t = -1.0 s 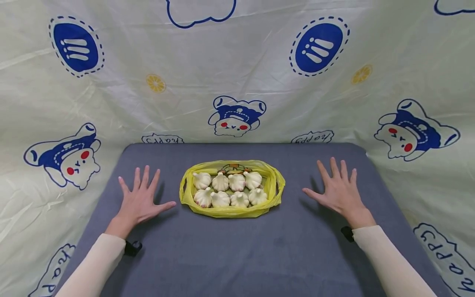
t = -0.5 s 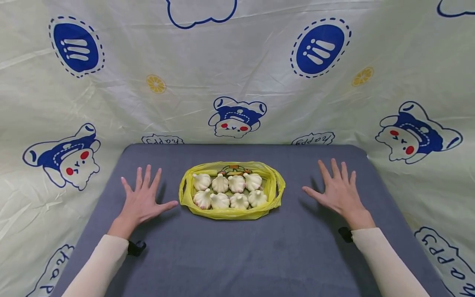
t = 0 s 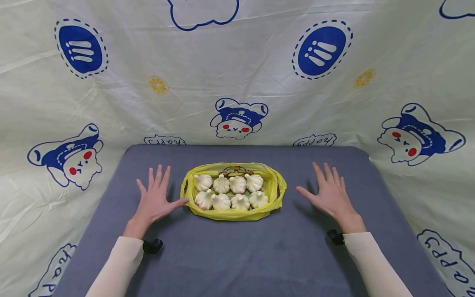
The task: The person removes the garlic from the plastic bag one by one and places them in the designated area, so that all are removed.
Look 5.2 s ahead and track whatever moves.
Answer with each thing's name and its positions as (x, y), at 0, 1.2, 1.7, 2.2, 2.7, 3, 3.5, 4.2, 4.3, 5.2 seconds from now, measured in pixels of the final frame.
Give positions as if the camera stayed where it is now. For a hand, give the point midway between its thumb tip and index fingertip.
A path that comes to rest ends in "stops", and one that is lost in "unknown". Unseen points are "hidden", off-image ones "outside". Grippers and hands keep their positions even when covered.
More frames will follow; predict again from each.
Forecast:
white garlic bulb: (203, 182) (203, 182) (203, 182) (203, 182) (203, 182) (203, 182) (203, 182) (203, 183) (203, 183) (211, 169)
left hand: (188, 183) (212, 188) stops
right hand: (313, 174) (267, 171) (238, 169) (216, 167) (207, 171) (208, 175) (208, 177) (208, 178) (208, 178) (220, 164)

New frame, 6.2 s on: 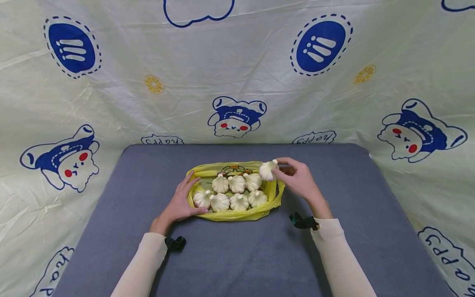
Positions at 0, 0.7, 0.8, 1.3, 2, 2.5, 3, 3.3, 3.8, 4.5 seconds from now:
white garlic bulb: (268, 171) (297, 178) (299, 178) (297, 182) (292, 181) stops
right hand: (280, 165) (309, 172) (311, 173) (309, 176) (301, 176) (299, 174) (299, 175) (300, 174) (296, 164) (273, 160)

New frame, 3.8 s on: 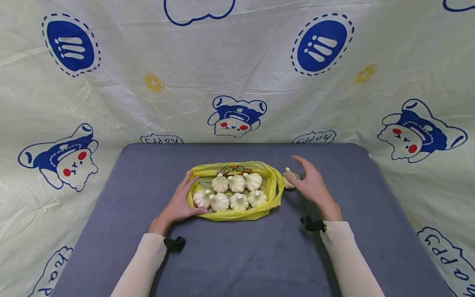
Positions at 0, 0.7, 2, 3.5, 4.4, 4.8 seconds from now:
white garlic bulb: (220, 184) (220, 184) (220, 184) (213, 184) (212, 179) (219, 172)
right hand: (296, 164) (274, 160) (226, 167) (218, 178) (217, 173) (225, 166)

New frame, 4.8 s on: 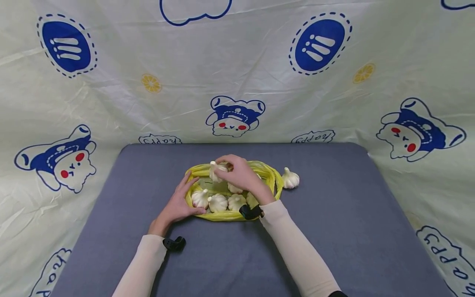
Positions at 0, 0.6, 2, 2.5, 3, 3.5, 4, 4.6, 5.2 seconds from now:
white garlic bulb: (217, 172) (249, 163) (309, 173) (310, 180) stops
right hand: (223, 167) (257, 157) (320, 167) (320, 173) (318, 176) (318, 174) (319, 173) (320, 173) (312, 160)

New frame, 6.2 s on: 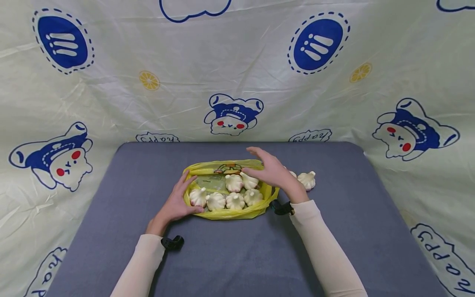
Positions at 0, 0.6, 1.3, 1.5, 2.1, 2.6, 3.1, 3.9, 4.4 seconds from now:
white garlic bulb: (234, 183) (234, 183) (234, 183) (234, 183) (233, 184) (230, 182) (227, 177) (240, 168) (261, 163)
right hand: (253, 159) (235, 166) (233, 173) (234, 173) (234, 177) (233, 175) (232, 169) (251, 161) (270, 158)

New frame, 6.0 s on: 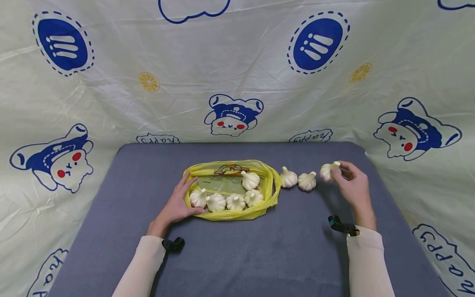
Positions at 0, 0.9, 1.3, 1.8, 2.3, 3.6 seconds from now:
white garlic bulb: (329, 172) (326, 182) (325, 182) (324, 182) (325, 182) (329, 179)
right hand: (339, 166) (336, 174) (334, 174) (334, 174) (334, 174) (300, 165)

